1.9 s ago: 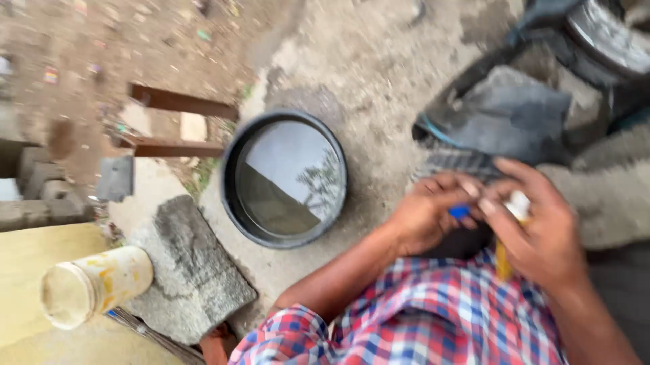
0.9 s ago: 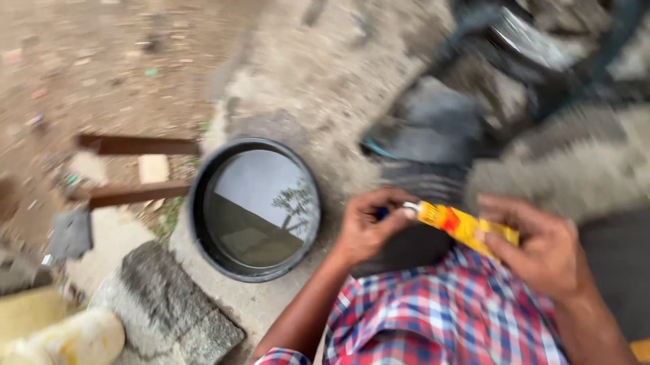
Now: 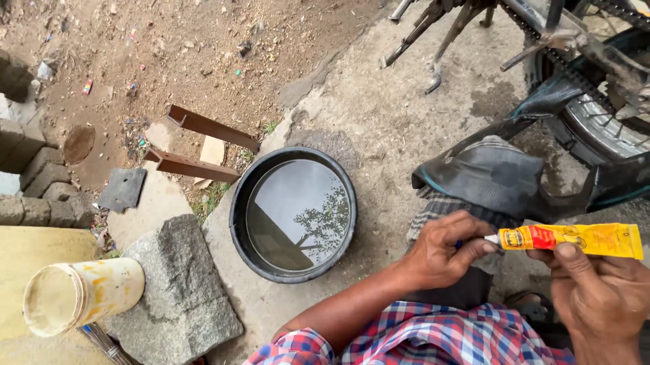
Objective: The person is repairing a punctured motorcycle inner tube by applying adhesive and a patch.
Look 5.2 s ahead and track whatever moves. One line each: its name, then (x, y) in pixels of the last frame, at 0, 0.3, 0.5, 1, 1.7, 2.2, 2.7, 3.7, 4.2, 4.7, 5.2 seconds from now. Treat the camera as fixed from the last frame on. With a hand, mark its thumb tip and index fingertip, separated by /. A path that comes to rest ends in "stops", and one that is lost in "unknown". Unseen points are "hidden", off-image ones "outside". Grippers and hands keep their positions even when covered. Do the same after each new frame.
yellow adhesive tube: (569, 239) (574, 232) (576, 234) (581, 224) (594, 197) (606, 191) (606, 185) (607, 181) (600, 183) (598, 183) (592, 179)
small white tube cap: (492, 239) (497, 233) (498, 232) (498, 226) (509, 202) (517, 195) (531, 184) (495, 177) stops
black rubber inner tube: (487, 177) (487, 177) (487, 177) (487, 177) (487, 177) (487, 177) (487, 177) (501, 197) (503, 198) (503, 196) (506, 193)
round repair patch: (448, 241) (458, 242) (460, 238) hidden hidden hidden (486, 195) hidden hidden hidden hidden
left hand: (492, 247)/(491, 235) (493, 241)/(491, 228) (497, 244)/(494, 229) (492, 229)/(494, 226) (502, 204)/(503, 198) (515, 200)/(516, 189) (524, 189)/(529, 179) (491, 178)/(490, 171) (491, 181)/(489, 175) stops
right hand: (569, 242)/(560, 232) (570, 237)/(562, 232) (565, 235)/(561, 227) (560, 232)/(564, 222) (573, 205)/(573, 200) (586, 195)/(588, 188) (591, 190)/(591, 180) (579, 183)/(582, 185) (576, 184)/(578, 191) (576, 183)/(580, 182) (571, 180)/(572, 182)

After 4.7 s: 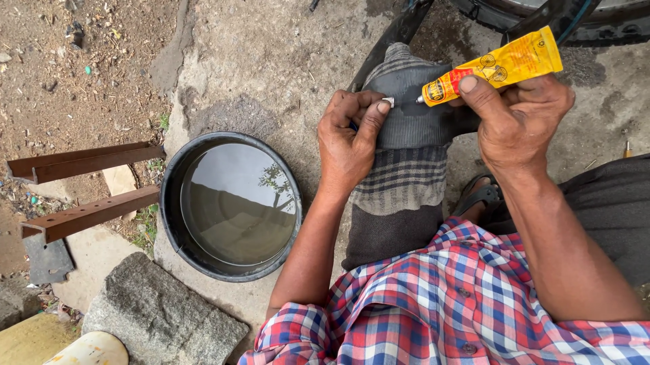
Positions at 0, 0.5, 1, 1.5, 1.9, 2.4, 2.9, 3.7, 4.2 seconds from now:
yellow adhesive tube: (492, 70) (485, 66) (486, 76) (579, 71) (513, 114) (533, 124) (544, 130) (559, 124) (540, 114)
small white tube cap: (388, 102) (388, 102) (387, 101) (382, 101) (418, 140) (433, 140) (440, 146) (451, 145) (445, 139)
black rubber inner tube: (409, 109) (409, 109) (408, 109) (412, 103) (394, 105) stops
left hand: (386, 107)/(383, 101) (387, 106)/(384, 102) (385, 105)/(381, 101) (379, 110)/(376, 101) (405, 143)/(414, 136) (423, 145)/(429, 139) (424, 141)/(435, 155) (449, 155)/(448, 145) (439, 149)/(442, 140)
right hand: (469, 79)/(474, 74) (463, 76)/(466, 76) (464, 82)/(470, 76) (557, 91)/(562, 76) (499, 127)/(498, 122) (507, 138)/(512, 133) (509, 143)/(525, 127) (537, 137)/(550, 121) (521, 121)/(520, 110)

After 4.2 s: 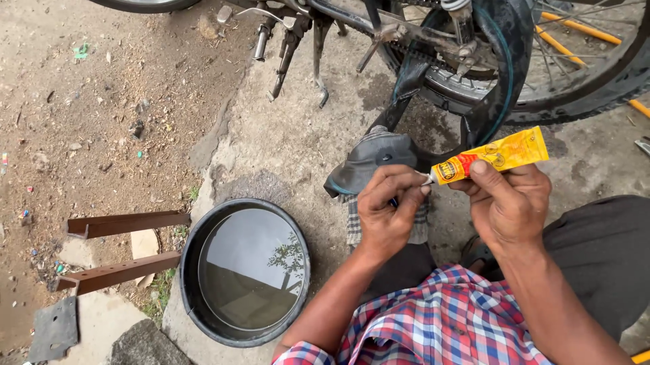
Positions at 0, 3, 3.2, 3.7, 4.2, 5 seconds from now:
left hand: (423, 188)/(424, 180) (343, 162)/(331, 166) (344, 166)/(330, 167) (345, 153)/(337, 152) (348, 157)/(346, 151) (352, 157)/(349, 152)
right hand: (480, 165)/(478, 157) (494, 195)/(506, 192) (404, 199)/(397, 186) (392, 192)/(383, 182) (404, 167)/(400, 151) (383, 187)/(382, 156)

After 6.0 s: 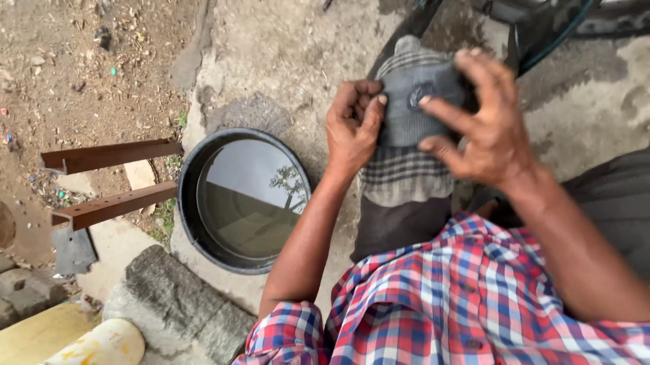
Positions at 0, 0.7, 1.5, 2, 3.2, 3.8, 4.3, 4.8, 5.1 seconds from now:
right hand: (417, 141)/(423, 99) (414, 134)/(423, 96) (420, 145)/(427, 107) (420, 134)/(429, 97) (417, 127)/(428, 91) (414, 139)/(422, 100) stops

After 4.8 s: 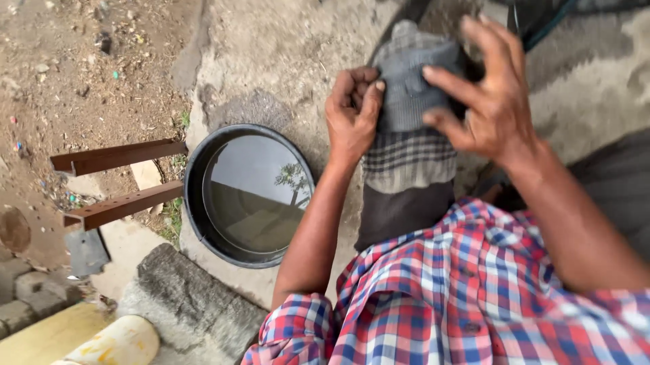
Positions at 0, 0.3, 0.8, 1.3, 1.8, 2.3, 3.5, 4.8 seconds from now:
left hand: (378, 84)/(375, 77) (378, 83)/(374, 77) (377, 85)/(373, 78) (376, 86)/(373, 78) (378, 85)/(374, 77) (378, 87)/(376, 78) (379, 86)/(375, 78) (311, 92)/(343, 75)
right hand: (417, 129)/(425, 83) (414, 130)/(423, 84) (414, 122)/(424, 80) (412, 132)/(421, 90) (408, 125)/(418, 84) (405, 126)/(415, 82) (407, 137)/(417, 94) (519, 111)/(528, 96)

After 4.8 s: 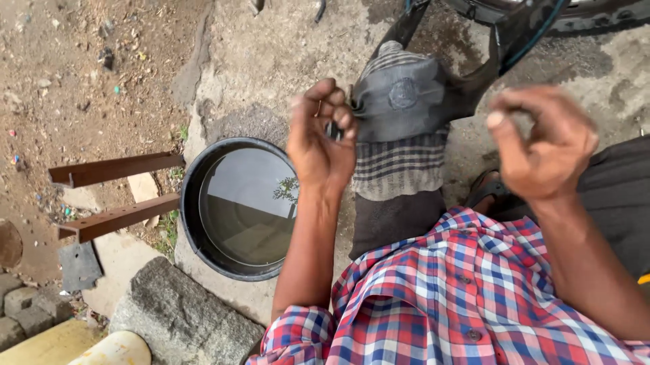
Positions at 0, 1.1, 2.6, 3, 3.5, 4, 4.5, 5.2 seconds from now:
round repair patch: hidden (488, 161) (489, 154) (482, 143) (491, 150) (487, 162) (484, 160) (472, 153)
blue patch backing film: hidden (487, 160) (563, 105) (532, 116) (493, 128) stops
left hand: (301, 101)/(331, 84) (465, 162)/(469, 143) (474, 162)/(469, 135) (472, 150)/(472, 140) (483, 177)/(483, 160) (477, 157)/(477, 135) (475, 154)/(471, 134) (454, 143)/(448, 127)
right hand: (493, 110)/(500, 96) (497, 168)/(519, 141) (569, 110)/(608, 70) (493, 155)/(521, 114) (512, 144)/(532, 102) (505, 159)/(509, 119) (506, 158)/(510, 129) (514, 162)/(519, 140)

